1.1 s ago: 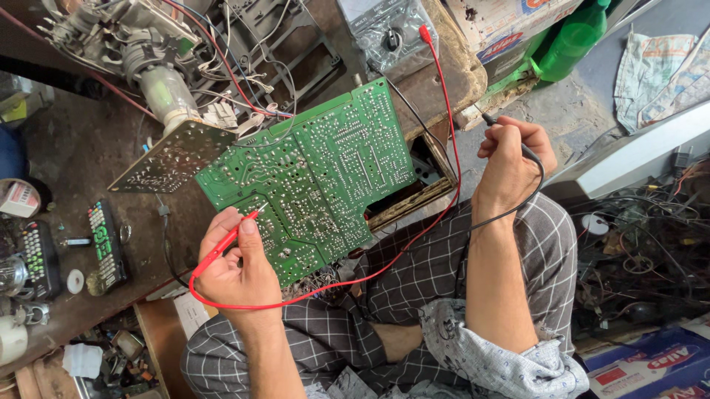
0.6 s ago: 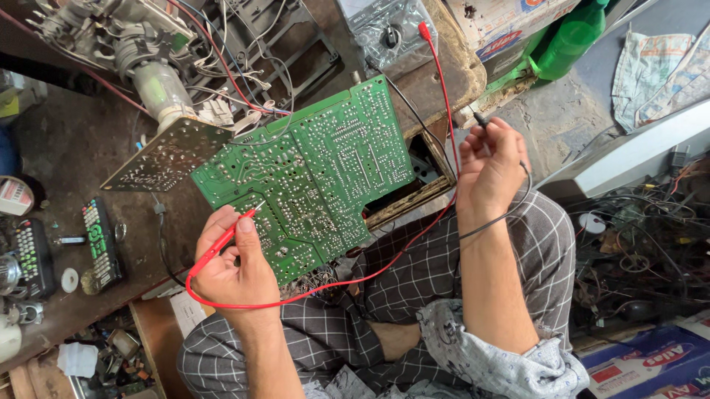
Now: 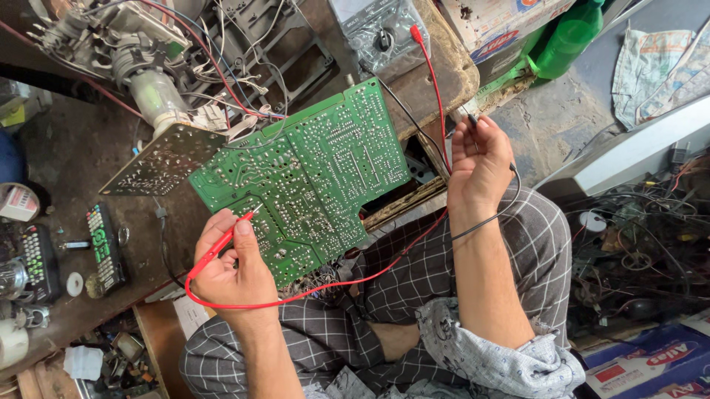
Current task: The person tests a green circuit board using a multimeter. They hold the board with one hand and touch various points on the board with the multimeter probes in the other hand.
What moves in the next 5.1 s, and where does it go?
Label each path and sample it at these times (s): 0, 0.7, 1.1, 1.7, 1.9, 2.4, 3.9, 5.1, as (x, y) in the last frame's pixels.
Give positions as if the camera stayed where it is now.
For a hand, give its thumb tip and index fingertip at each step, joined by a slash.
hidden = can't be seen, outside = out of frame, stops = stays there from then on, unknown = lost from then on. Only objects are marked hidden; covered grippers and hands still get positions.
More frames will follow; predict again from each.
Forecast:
green circuit board: (304, 181) (304, 181) (304, 181) (304, 181) (304, 181) (319, 189) (276, 136) (276, 136)
red multimeter probe: (229, 235) (231, 234) (231, 234) (244, 219) (244, 218) (238, 220) (221, 208) (229, 153)
black multimeter probe: (478, 130) (488, 127) (489, 135) (362, 175) (370, 181) (409, 187) (336, 132) (327, 162)
left hand: (243, 223)/(231, 215) (245, 221)/(237, 216) (244, 222)/(236, 217) (260, 206)/(251, 203) (262, 205)/(251, 202) (253, 209)/(244, 204) (236, 193)/(226, 191) (254, 137)/(239, 123)
right hand: (491, 113)/(487, 109) (502, 111)/(494, 106) (487, 110)/(489, 103) (350, 168)/(360, 159) (360, 172)/(359, 165) (382, 217)/(394, 187) (327, 132)/(327, 106) (318, 157)/(313, 150)

